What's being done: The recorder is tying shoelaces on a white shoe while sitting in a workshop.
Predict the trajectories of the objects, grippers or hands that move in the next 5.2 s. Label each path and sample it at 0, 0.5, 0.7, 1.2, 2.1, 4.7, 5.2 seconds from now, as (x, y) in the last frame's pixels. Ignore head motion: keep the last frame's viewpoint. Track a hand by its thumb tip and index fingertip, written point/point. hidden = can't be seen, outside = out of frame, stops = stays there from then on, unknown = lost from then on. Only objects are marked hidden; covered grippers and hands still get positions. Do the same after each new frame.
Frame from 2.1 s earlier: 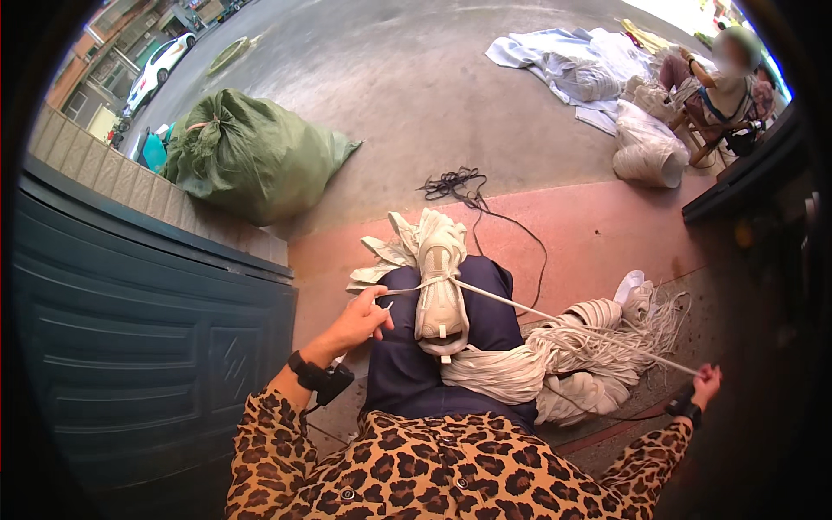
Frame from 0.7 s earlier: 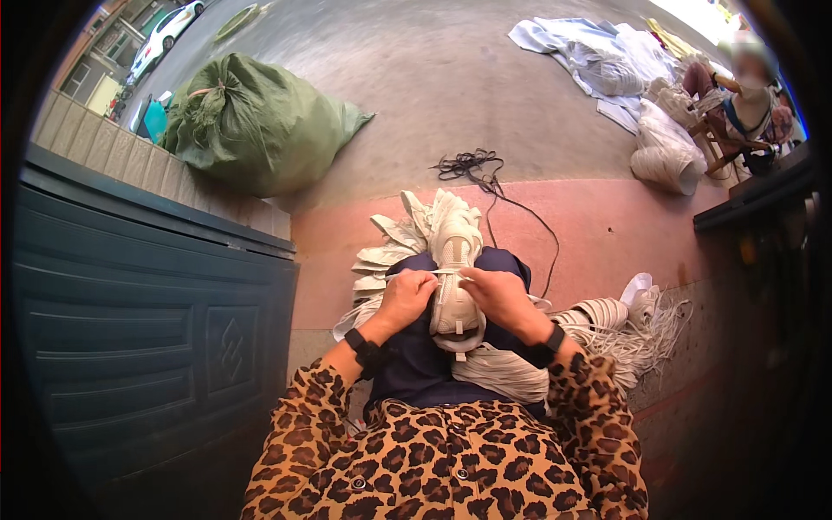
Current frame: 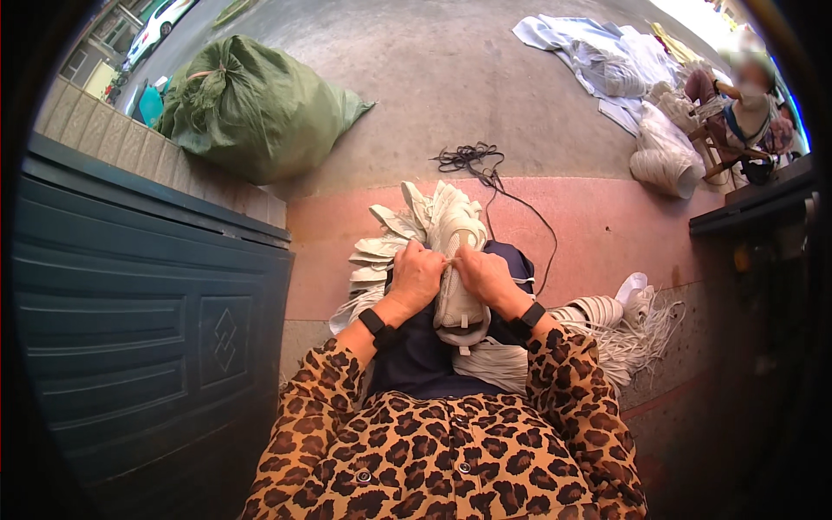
white shoelace: (450, 261) (453, 261) (449, 262) (443, 260) (472, 274) (489, 246) (502, 267)
left hand: (444, 265)/(441, 261) (453, 276)/(443, 269) (442, 275)/(438, 270) (443, 273)/(443, 265) (477, 293)/(482, 292) (463, 250)/(450, 232) (489, 284)/(491, 269)
right hand: (454, 262)/(464, 261) (460, 270)/(465, 271) (453, 274)/(461, 272) (455, 278)/(457, 276) (499, 285)/(483, 283) unknown

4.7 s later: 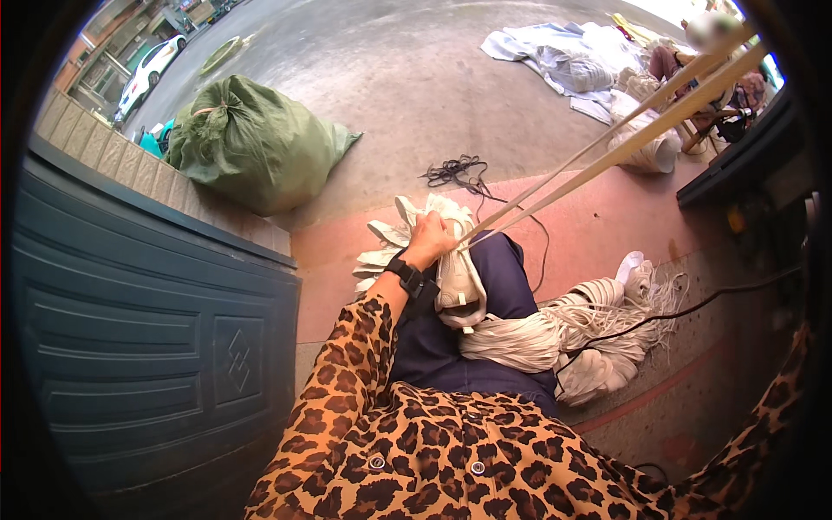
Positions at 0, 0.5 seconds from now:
left hand: (455, 242)/(441, 229) (479, 260)/(480, 249)

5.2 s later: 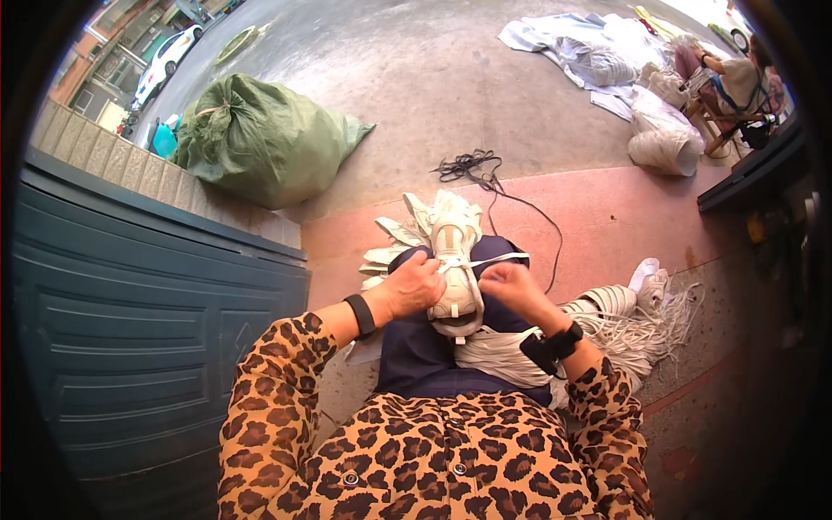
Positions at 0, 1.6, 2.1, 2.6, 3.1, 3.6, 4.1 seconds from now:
left hand: (431, 283)/(427, 281) (397, 261)/(401, 256) (471, 253)/(474, 241) (155, 221)/(153, 230) (393, 250)/(399, 266) (426, 276)/(429, 282) (434, 275)/(430, 277)

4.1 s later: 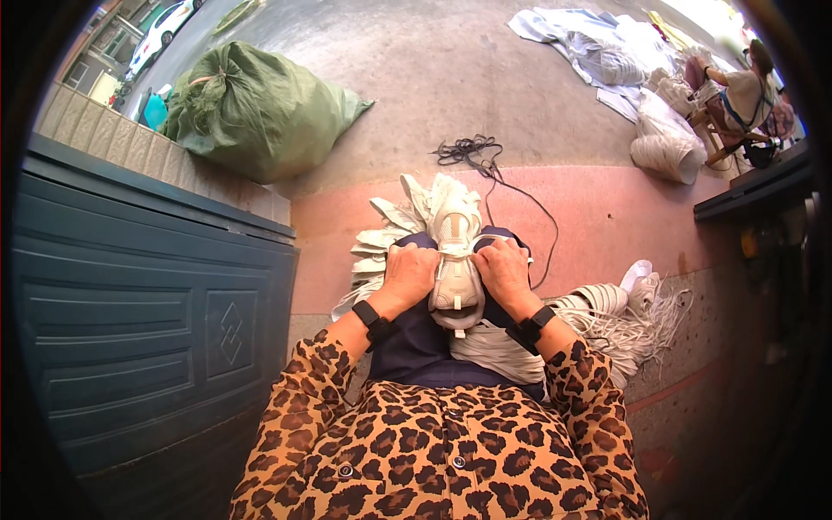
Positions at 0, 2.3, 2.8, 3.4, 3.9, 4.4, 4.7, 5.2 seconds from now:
left hand: (435, 263)/(430, 265) (433, 251)/(432, 247) (449, 246)/(452, 237) (176, 169)/(171, 180) (425, 266)/(427, 271) (425, 271)/(426, 269) (427, 266)/(425, 266) (440, 280)/(431, 274)
right hand: (473, 258)/(482, 260) (446, 269)/(449, 265) unknown

